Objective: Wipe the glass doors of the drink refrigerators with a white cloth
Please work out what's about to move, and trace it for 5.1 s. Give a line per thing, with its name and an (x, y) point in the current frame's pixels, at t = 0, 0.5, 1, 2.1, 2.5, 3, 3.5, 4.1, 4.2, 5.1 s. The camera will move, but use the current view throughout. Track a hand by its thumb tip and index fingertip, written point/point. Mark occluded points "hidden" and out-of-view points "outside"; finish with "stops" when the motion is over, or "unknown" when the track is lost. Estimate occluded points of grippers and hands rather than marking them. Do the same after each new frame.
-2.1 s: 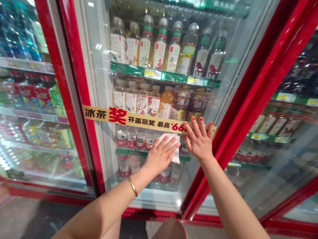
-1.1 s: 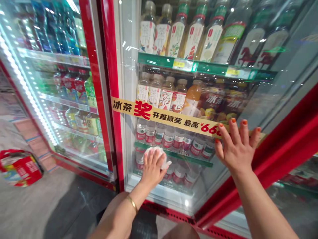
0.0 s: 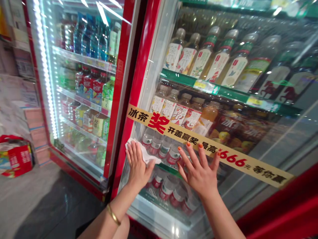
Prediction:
white cloth: (142, 151) (145, 142) (145, 131) (144, 133) (144, 133) (161, 146) (156, 143) (178, 130) (189, 144) (161, 135)
left hand: (157, 159)/(142, 143) (157, 151)/(143, 136) (157, 145)/(141, 128) unknown
right hand: (178, 161)/(179, 148) (179, 161)/(179, 147) (178, 160)/(180, 147) (178, 161)/(180, 148) (178, 161)/(181, 148) (178, 161)/(181, 146) (177, 161)/(186, 145) (213, 177)/(232, 170) (215, 179)/(235, 173) (216, 181)/(233, 174)

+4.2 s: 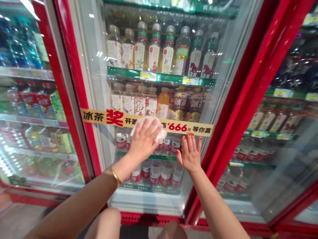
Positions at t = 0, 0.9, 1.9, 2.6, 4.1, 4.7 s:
white cloth: (150, 129) (125, 130) (117, 137) (149, 171) (174, 145) (157, 142)
left hand: (155, 141)/(158, 127) (136, 141)/(130, 126) (127, 147)/(119, 134) (150, 178)/(159, 170) (174, 157)/(188, 146) (161, 156)/(175, 151)
right hand: (177, 148)/(182, 137) (178, 149)/(181, 138) (178, 149)/(177, 137) (178, 149)/(177, 136) (176, 160)/(185, 153) (171, 160)/(180, 150)

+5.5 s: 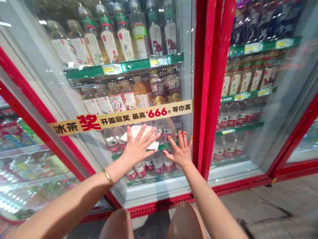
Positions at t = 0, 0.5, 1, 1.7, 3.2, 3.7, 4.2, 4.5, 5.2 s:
white cloth: (141, 137) (124, 146) (104, 159) (109, 147) (118, 156) (116, 157) (116, 149) (91, 137) (126, 149)
left hand: (151, 151)/(156, 135) (140, 151)/(135, 136) (123, 158)/(114, 147) (126, 151)/(118, 139) (134, 156)/(123, 145) (133, 157)/(128, 145) (135, 152)/(131, 138) (116, 135)/(97, 124) (144, 151)/(142, 138)
right hand: (163, 149)/(167, 136) (165, 149)/(169, 137) (128, 151)/(121, 137) (129, 152)/(122, 136) (133, 146)/(122, 136) (133, 147)/(123, 137) (154, 138)/(147, 128) stops

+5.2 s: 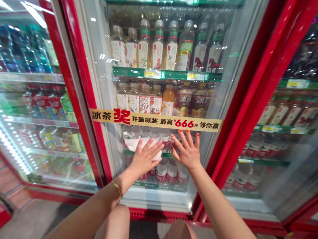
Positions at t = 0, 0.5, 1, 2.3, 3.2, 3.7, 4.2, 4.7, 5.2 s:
white cloth: (143, 148) (142, 138) (139, 116) (139, 143) (122, 113) (115, 107) (115, 64) outside outside
left hand: (158, 155)/(161, 142) (159, 146)/(159, 132) (161, 128)/(158, 110) (156, 148)/(160, 136) (144, 115)/(140, 95) (136, 102)/(128, 81) (139, 74)/(138, 46) outside outside
right hand: (172, 146)/(171, 135) (172, 146)/(171, 135) (181, 153)/(183, 142) (177, 156)/(184, 143) (179, 156)/(186, 145) (179, 155)/(185, 144) (173, 114)/(177, 88) (167, 49)/(168, 6) outside

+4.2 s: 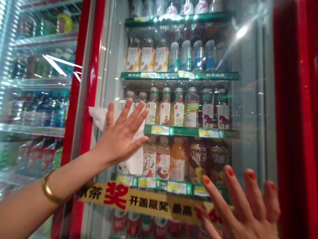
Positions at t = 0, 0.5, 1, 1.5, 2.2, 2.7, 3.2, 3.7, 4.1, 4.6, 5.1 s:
white cloth: (121, 134) (133, 45) (120, 36) (122, 40) (152, 53) (155, 47) (176, 53) (180, 56) (200, 54) (191, 70) (158, 81)
left hand: (147, 141)/(148, 115) (148, 60)/(154, 31) (138, 53)/(128, 26) (138, 54)/(117, 28) (166, 69)/(155, 37) (173, 66)/(163, 30) (197, 70)/(187, 35) (201, 74)/(204, 44) (214, 74)/(226, 37) (201, 92)/(198, 48) (170, 97)/(154, 64)
right hand: (191, 196)/(199, 169) (179, 116)/(179, 87) (195, 69)/(191, 35) (190, 47)/(196, 9) (187, 53)/(198, 17) (187, 56)/(198, 18) (210, 55)/(230, 14) (229, 48)/(240, 12) (235, 45)/(242, 16) (219, 59)/(236, 22) (221, 72)/(233, 38)

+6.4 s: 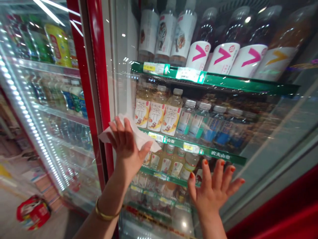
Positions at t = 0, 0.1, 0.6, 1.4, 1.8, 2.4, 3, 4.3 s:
white cloth: (129, 136) (146, 139) (139, 146) (120, 162) (130, 144) (159, 153) (147, 159) (219, 166)
left hand: (152, 145)/(128, 124) (167, 152)/(152, 128) (158, 153)/(134, 134) (120, 163)/(126, 156) (136, 146)/(136, 133) (173, 175)/(163, 150) (161, 166)/(153, 149) (214, 182)/(233, 171)
right hand: (190, 173)/(205, 163) (190, 173)/(205, 163) (190, 173)/(205, 163) (190, 174)/(204, 163) (190, 175)/(205, 164) (189, 174)/(204, 164) (193, 179)/(208, 167) (220, 195)/(256, 193)

